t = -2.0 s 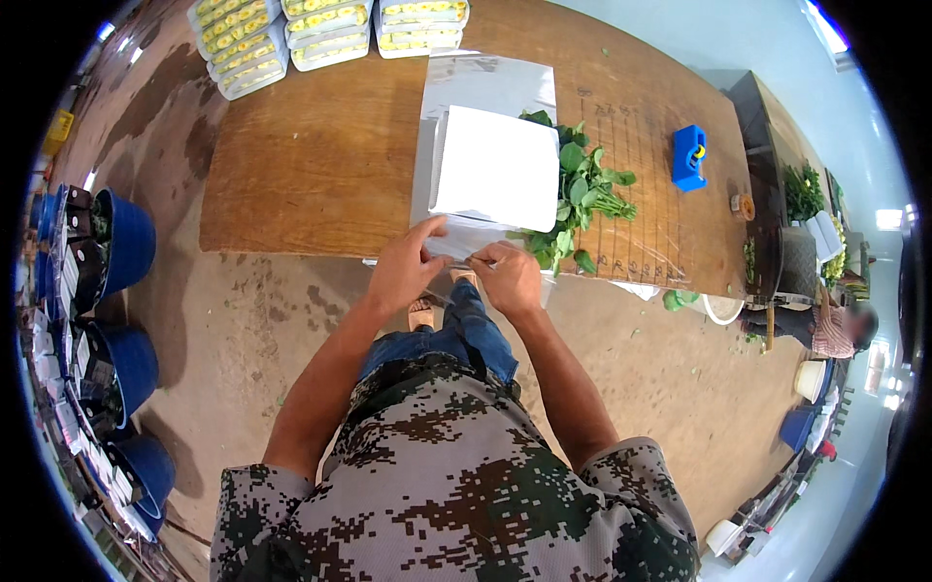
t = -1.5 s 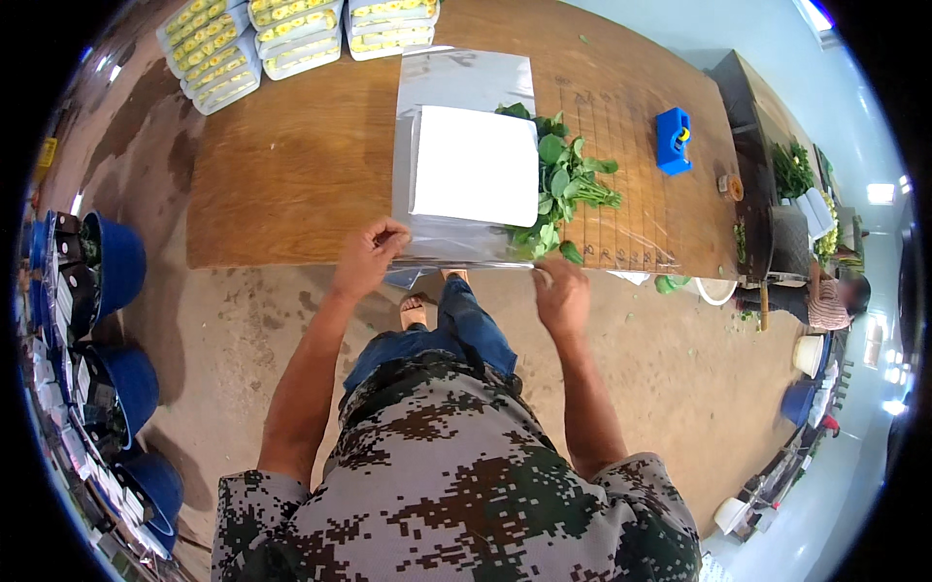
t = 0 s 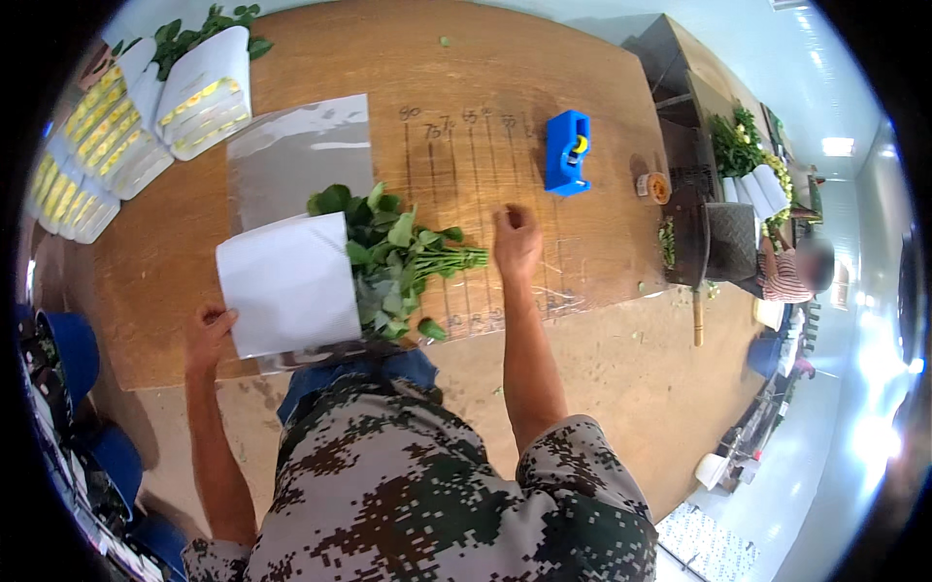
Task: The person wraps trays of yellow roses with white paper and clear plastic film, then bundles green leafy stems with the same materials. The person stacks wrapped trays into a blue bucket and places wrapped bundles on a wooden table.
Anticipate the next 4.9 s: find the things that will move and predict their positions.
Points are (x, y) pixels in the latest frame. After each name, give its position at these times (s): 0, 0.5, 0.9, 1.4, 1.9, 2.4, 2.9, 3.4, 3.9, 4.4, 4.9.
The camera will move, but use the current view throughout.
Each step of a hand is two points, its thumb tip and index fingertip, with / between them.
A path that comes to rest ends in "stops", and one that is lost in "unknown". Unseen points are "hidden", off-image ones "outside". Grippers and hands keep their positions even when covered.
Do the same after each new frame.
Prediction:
rose bundle wrapped in white corrugated paper: (309, 281) (299, 284) (302, 283) (304, 283) (312, 285) (290, 282) (304, 279) (293, 290) (282, 284) (290, 280) (292, 275)
clear plastic film sheet: (294, 247) (287, 251) (291, 250) (291, 254) (298, 256) (282, 253) (293, 251) (281, 252) (269, 251) (293, 189) (284, 171)
left hand: (233, 312)/(229, 311) (221, 321)/(215, 315) (225, 315)/(221, 307) (227, 314)/(224, 304) (239, 305)/(234, 297) (248, 299)/(242, 287) (255, 298)/(250, 288) (263, 310)/(257, 294) (254, 303)/(269, 315) (267, 184)/(263, 193) (250, 191)/(258, 190)
right hand: (496, 210)/(511, 209) (545, 182)/(572, 194) (569, 201)/(570, 209) (560, 225)/(557, 230) (477, 257)/(479, 259) (354, 273)/(364, 267) (364, 232)/(382, 218) (315, 360)/(277, 300) (321, 319)/(276, 238) (315, 353)/(279, 286) (306, 355)/(273, 279)

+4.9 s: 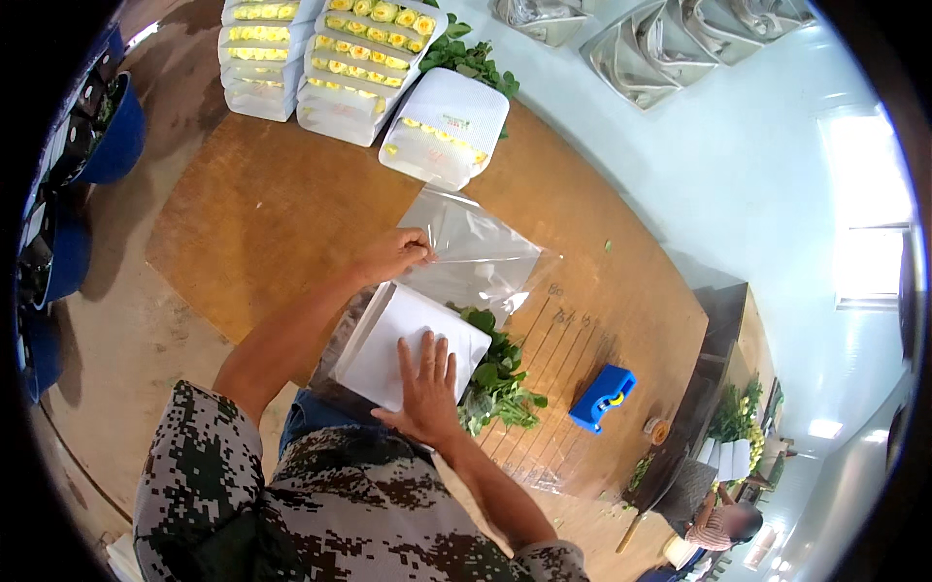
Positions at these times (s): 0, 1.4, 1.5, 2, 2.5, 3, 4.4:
rose bundle wrapped in white corrugated paper: (427, 354) (420, 359) (423, 359) (423, 362) (410, 357) (398, 349) (431, 362)
clear plastic film sheet: (469, 269) (418, 346) (420, 348) (420, 355) (410, 351) (396, 345) (423, 354)
left hand: (423, 250)/(428, 255) (355, 338)/(350, 333) (355, 338)/(349, 333) (348, 342)/(349, 329) (336, 328)/(339, 308) (333, 324)/(331, 301) (369, 337)/(371, 321)
right hand: (380, 410)/(405, 341) (454, 366)/(453, 359) (470, 368)/(469, 362) (470, 414)/(465, 404) (605, 404)/(616, 404) (605, 414)/(600, 415) (385, 356)/(395, 378)

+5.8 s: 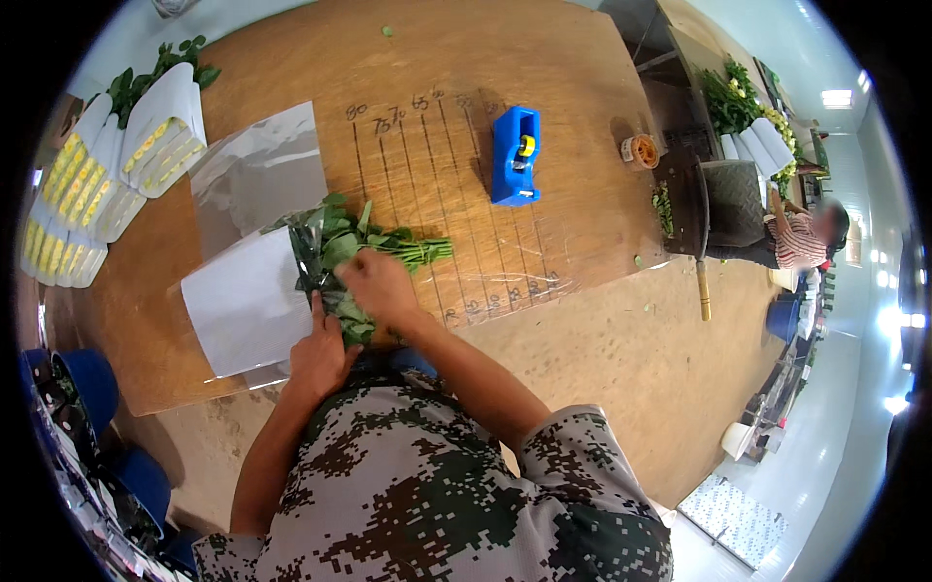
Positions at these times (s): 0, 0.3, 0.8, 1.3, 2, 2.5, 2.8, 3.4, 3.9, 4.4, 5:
rose bundle wrapped in white corrugated paper: (269, 295) (268, 293) (264, 299) (264, 300) (258, 302) (280, 305) (229, 325) (144, 368) (135, 368) stops
rose bundle wrapped in white corrugated paper: (163, 128) (163, 128) (163, 128) (163, 128) (163, 128) (163, 128) (163, 128) (163, 128) (163, 128) (174, 118) (219, 185)
clear plastic film sheet: (265, 294) (262, 291) (258, 298) (257, 300) (252, 303) (273, 305) (224, 327) (143, 371) (135, 371) stops
left hand: (354, 349)/(329, 325) (359, 345)/(332, 324) (363, 345)/(338, 325) (381, 341)/(362, 323) (317, 362)/(310, 349) (287, 245)/(275, 247) (210, 293)/(204, 273) (143, 405)/(156, 400) (122, 223)/(114, 211) (152, 122)/(146, 151) (167, 239)/(168, 203)
right hand: (357, 255)/(369, 258) (530, 172)/(534, 179) (528, 215)/(529, 219) (317, 281)/(333, 276) (340, 333)/(364, 343) (311, 351)/(308, 337) (297, 364)/(292, 345) (143, 340)/(145, 330) (238, 141)/(240, 146) (217, 77)/(210, 96) (365, 144)/(358, 131)

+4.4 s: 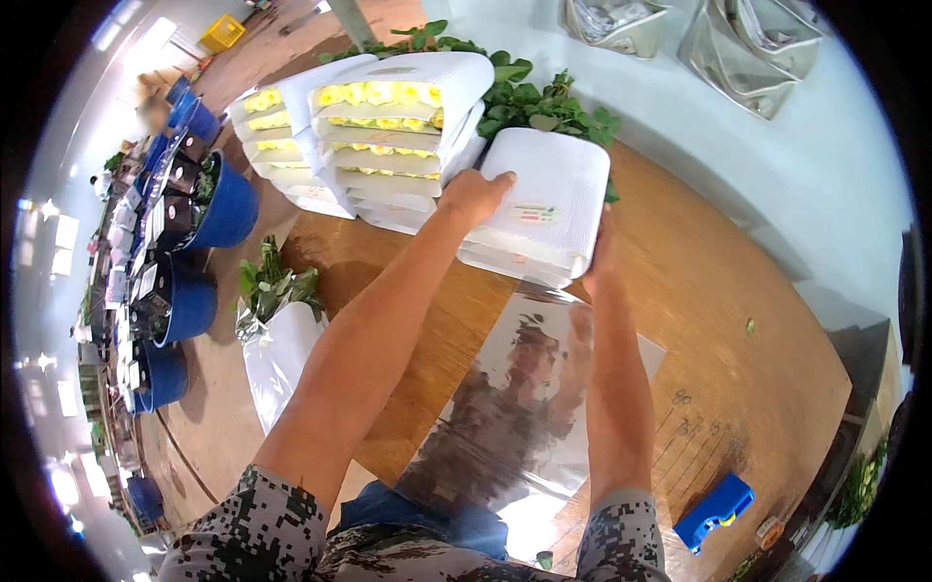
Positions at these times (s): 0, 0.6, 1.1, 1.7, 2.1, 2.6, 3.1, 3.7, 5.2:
rose bundle wrapped in white corrugated paper: (539, 196) (584, 465) outside (483, 490) (482, 509) outside (473, 503) (484, 487) (490, 495)
clear plastic film sheet: (513, 415) (513, 415) (513, 415) (513, 415) (513, 415) (513, 415) (513, 415) (513, 415) (442, 508)
left hand: (520, 179)/(481, 187) (502, 475)/(511, 388) (469, 546)/(498, 551) (463, 469)/(488, 484) (469, 477)/(500, 484) (500, 501)/(526, 516) (464, 480)/(498, 492) (471, 471)/(502, 484) (415, 520)/(410, 511)
right hand: (610, 208)/(581, 207) (677, 511)/(679, 468) outside (489, 435)/(515, 428) (508, 543)/(542, 504) outside (480, 446)/(507, 442) (478, 418)/(504, 422) (412, 528)/(422, 525)

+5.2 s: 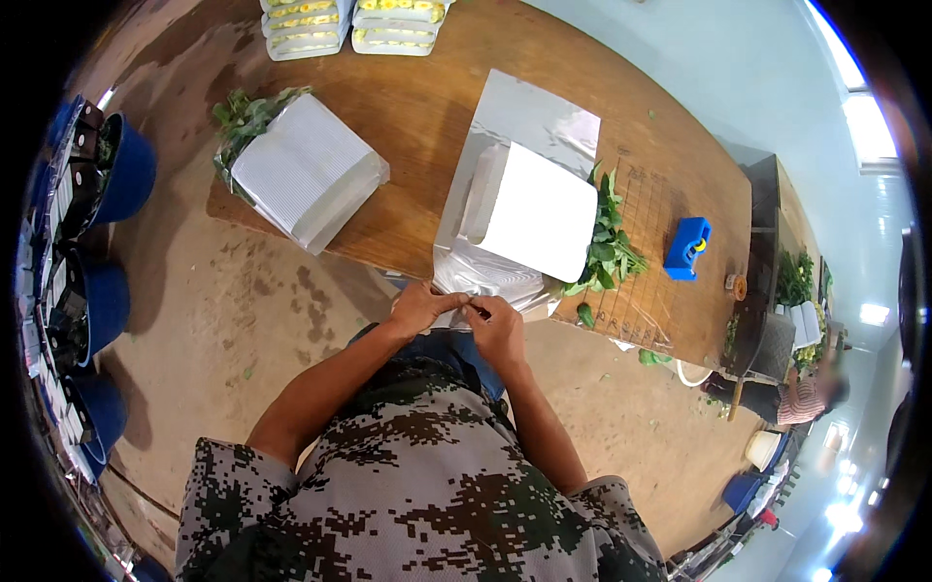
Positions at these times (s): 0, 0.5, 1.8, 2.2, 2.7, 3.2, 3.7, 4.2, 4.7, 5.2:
rose bundle wrapped in white corrugated paper: (536, 214) (536, 214) (546, 216) (533, 219) (513, 225) (495, 226) (487, 227) (522, 221) (535, 205) (542, 206)
clear plastic film sheet: (488, 271) (479, 277) (549, 198) (548, 193) (534, 195) (525, 190) (519, 192) (538, 185) (536, 177) (546, 174)
left hand: (466, 299)/(451, 306) (423, 303)/(411, 285) (451, 186)/(455, 193) (470, 212)/(461, 208) (461, 210)/(452, 213) (449, 211)/(439, 216) (444, 212)/(435, 217) (464, 211)/(454, 218) (485, 207)/(471, 211) (487, 209)/(473, 213)
right hand: (468, 309)/(474, 304) (502, 287)/(504, 286) (585, 239)/(587, 238) (576, 236)/(575, 231) (604, 224)/(606, 216) (687, 266)/(684, 272) (677, 285)/(671, 288) (629, 258)/(630, 243) (575, 224)/(575, 204) (608, 179)/(617, 172)

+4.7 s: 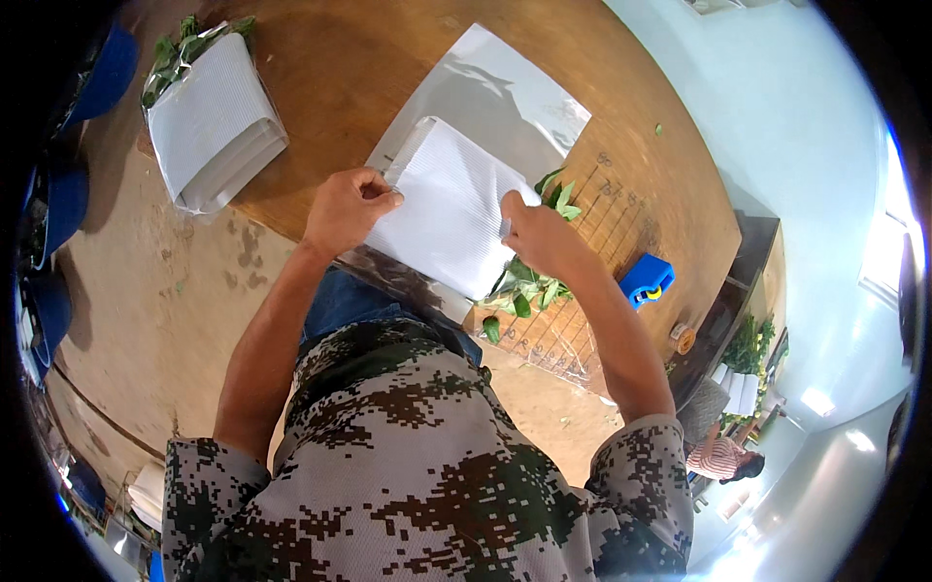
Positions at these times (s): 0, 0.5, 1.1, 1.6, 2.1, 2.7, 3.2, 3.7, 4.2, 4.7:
rose bundle wrapped in white corrugated paper: (457, 212) (470, 213) (470, 194) (471, 190) (481, 197) (466, 214) (462, 217) (471, 217) (474, 221) (466, 223)
clear plastic film sheet: (466, 182) (477, 181) (477, 157) (480, 149) (503, 134) (471, 176) (455, 197) (468, 200) (470, 215) (463, 217)
left hand: (397, 200)/(383, 199) (399, 203)/(386, 202) (379, 171)/(373, 187) (400, 139)/(396, 159) (487, 84)/(483, 88) (415, 159)/(439, 153) (391, 154)/(390, 177) (399, 187)/(384, 185) (383, 197)/(372, 193) (373, 188)/(365, 184)
right hand: (506, 241)/(515, 218) (571, 197)/(587, 191) (427, 258)/(461, 173) (432, 265)/(461, 172) (417, 264)/(453, 177) (491, 195)/(495, 177) (459, 216)/(455, 215) (474, 222)/(469, 213) (546, 291)/(546, 284) (514, 284)/(516, 270)

